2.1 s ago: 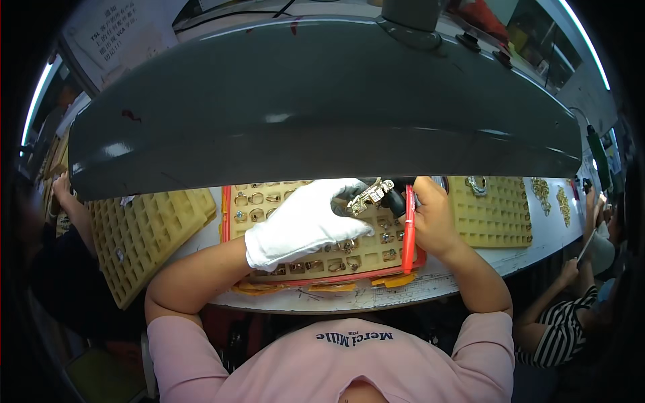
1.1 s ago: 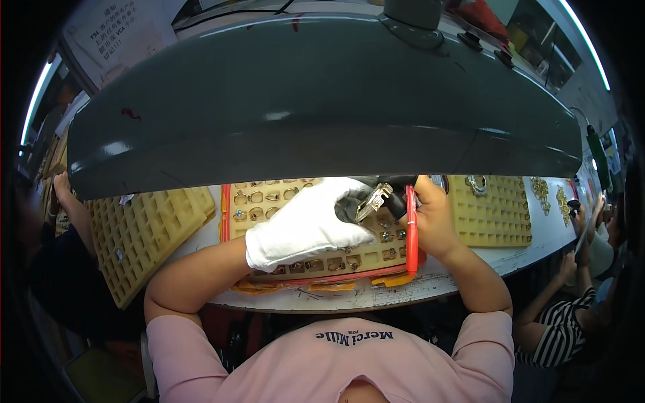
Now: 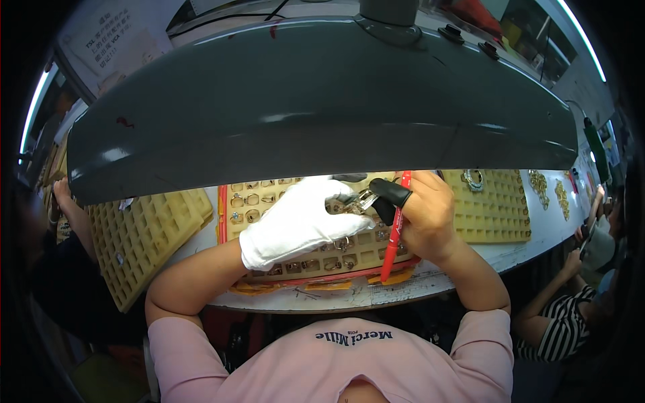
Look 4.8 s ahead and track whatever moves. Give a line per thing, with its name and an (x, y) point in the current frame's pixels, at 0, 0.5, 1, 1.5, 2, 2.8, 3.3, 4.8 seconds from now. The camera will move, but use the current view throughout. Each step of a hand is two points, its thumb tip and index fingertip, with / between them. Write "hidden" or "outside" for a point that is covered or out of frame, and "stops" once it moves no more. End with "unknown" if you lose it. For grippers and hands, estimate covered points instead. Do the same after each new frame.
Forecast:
red marker pen: (396, 227) (407, 230) (409, 227) (404, 234) (448, 212) (461, 201) (459, 200) (446, 196)
left hand: (369, 221)/(356, 208) (363, 228)/(356, 198) (368, 226)/(361, 204) (369, 228)/(365, 200) (358, 218)/(354, 195) (356, 228)/(353, 202) (345, 229)/(345, 202) (359, 222)/(354, 187)
right hand: (382, 203)/(386, 192) (389, 207)/(382, 179) (392, 205)/(383, 179) (386, 199)/(386, 187) (401, 190)/(391, 190) (408, 184)/(396, 197) (406, 180)/(390, 196) (391, 194)/(380, 200)

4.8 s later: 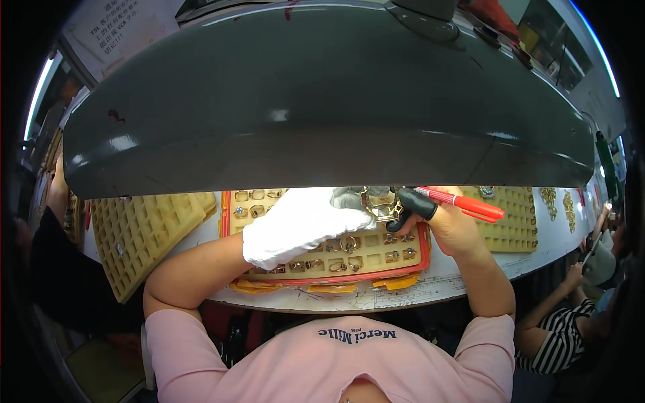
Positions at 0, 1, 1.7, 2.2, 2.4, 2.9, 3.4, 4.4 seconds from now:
red marker pen: (458, 201) (423, 237) (467, 214) (463, 213) (460, 218) (464, 209) (466, 204) (443, 233)
left hand: (367, 223)/(364, 185) (365, 219)/(370, 194) (360, 227)/(363, 191) (360, 232)/(367, 192) (359, 229)/(363, 192) (364, 194)/(372, 194) (364, 212)/(364, 199) (365, 213)/(360, 196)
right hand: (402, 195)/(390, 201) (408, 211)/(401, 187) (426, 183)/(418, 179) (423, 186)/(410, 184) (417, 190)/(408, 181) (412, 195)/(400, 182) (419, 192)/(406, 178) (399, 212)/(402, 184)

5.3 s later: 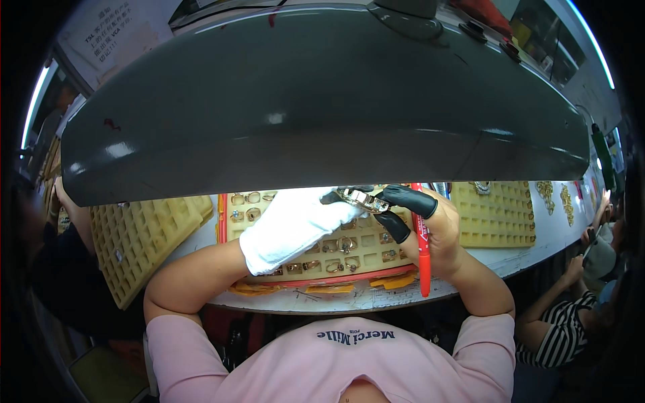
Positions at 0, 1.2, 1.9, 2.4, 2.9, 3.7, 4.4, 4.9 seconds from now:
jeweled gold watch case: (363, 199) (369, 194) (362, 204) (366, 194) (362, 206) (372, 196) (372, 201) (376, 202)
red marker pen: (422, 238) (432, 235) (418, 235) (426, 235) (418, 237) (427, 233) (420, 232) (432, 225)
left hand: (354, 217)/(357, 194) (366, 207)/(373, 186) (373, 215)/(377, 203) (369, 214)/(363, 206) (360, 218)/(362, 204) (358, 220)/(361, 190) (362, 232)/(363, 202) (371, 245)/(364, 206)
right hand: (383, 218)/(388, 194) (392, 209)/(391, 185) (380, 219)/(379, 195) (400, 212)/(393, 186) (381, 222)/(383, 194) (397, 213)/(394, 183) (390, 214)/(389, 184) (390, 202)/(385, 186)

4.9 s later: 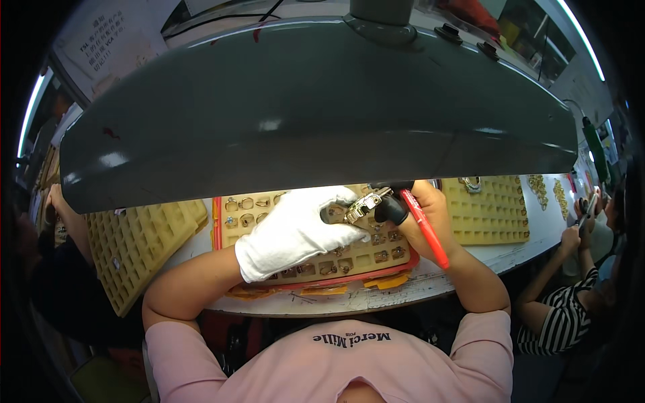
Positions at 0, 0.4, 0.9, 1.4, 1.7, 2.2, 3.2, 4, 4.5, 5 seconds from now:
red marker pen: (423, 225) (409, 228) (408, 231) (409, 231) (413, 227) (409, 231) (417, 214) (412, 221) (417, 215) (420, 223)
left hand: (364, 246)/(356, 209) (364, 237)/(356, 213) (368, 245)/(366, 205) (358, 237)/(357, 206) (360, 241)/(358, 203) (363, 232)/(354, 215) (365, 234)/(362, 208) (362, 233)/(356, 203) (362, 226)/(360, 198) (358, 241)/(365, 201)
right hand: (381, 204)/(376, 188) (382, 210)/(379, 182) (382, 210)/(382, 187) (387, 210)/(377, 184) (389, 209)/(380, 184) (384, 210)/(379, 183) (382, 204)/(379, 191) (385, 219)/(379, 194) (388, 204)/(382, 188) (391, 214)/(389, 196)

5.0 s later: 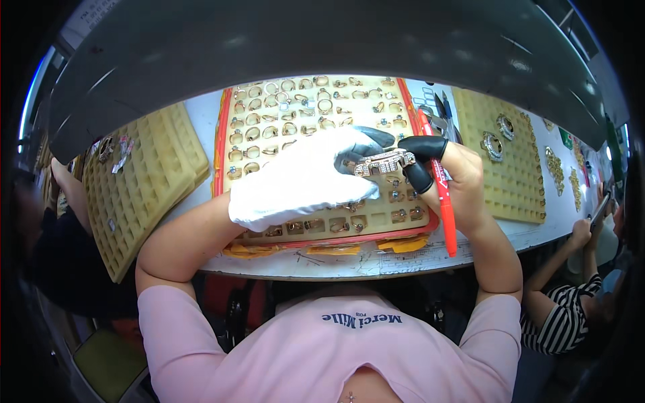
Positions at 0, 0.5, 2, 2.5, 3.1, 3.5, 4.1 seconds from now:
jeweled gold watch case: (384, 162) (382, 160) (381, 155) (377, 151) (377, 152) (370, 154) (376, 163)
red marker pen: (440, 179) (434, 178) (450, 170) (447, 169) (436, 173) (427, 179) (420, 181)
left hand: (371, 193)/(381, 152) (361, 183)/(369, 151) (369, 160)/(358, 134) (363, 147)/(362, 133) (356, 175)/(367, 130) (359, 145)/(353, 129) (372, 143)/(373, 139)
right hand: (409, 167)/(407, 147) (405, 169)/(403, 149) (404, 157)/(398, 146) (398, 158)/(395, 139) (399, 170)/(386, 144) (396, 190)/(385, 155) (383, 195)/(384, 131)

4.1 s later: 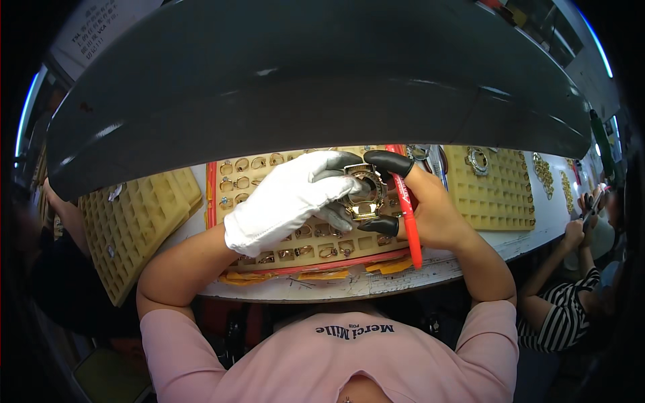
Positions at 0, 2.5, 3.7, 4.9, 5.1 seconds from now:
jeweled gold watch case: (363, 191) (364, 177) (369, 186) (360, 188) (359, 186)
red marker pen: (406, 207) (414, 206) (425, 200) stops
left hand: (357, 175)/(359, 167) (361, 199)/(358, 161) (361, 223)/(356, 188) (357, 223)/(345, 153) (360, 224)/(346, 151)
right hand: (370, 222)/(369, 159) (370, 216)/(383, 148) (385, 188)/(377, 166) (378, 216)/(376, 164) (378, 212)/(375, 161)

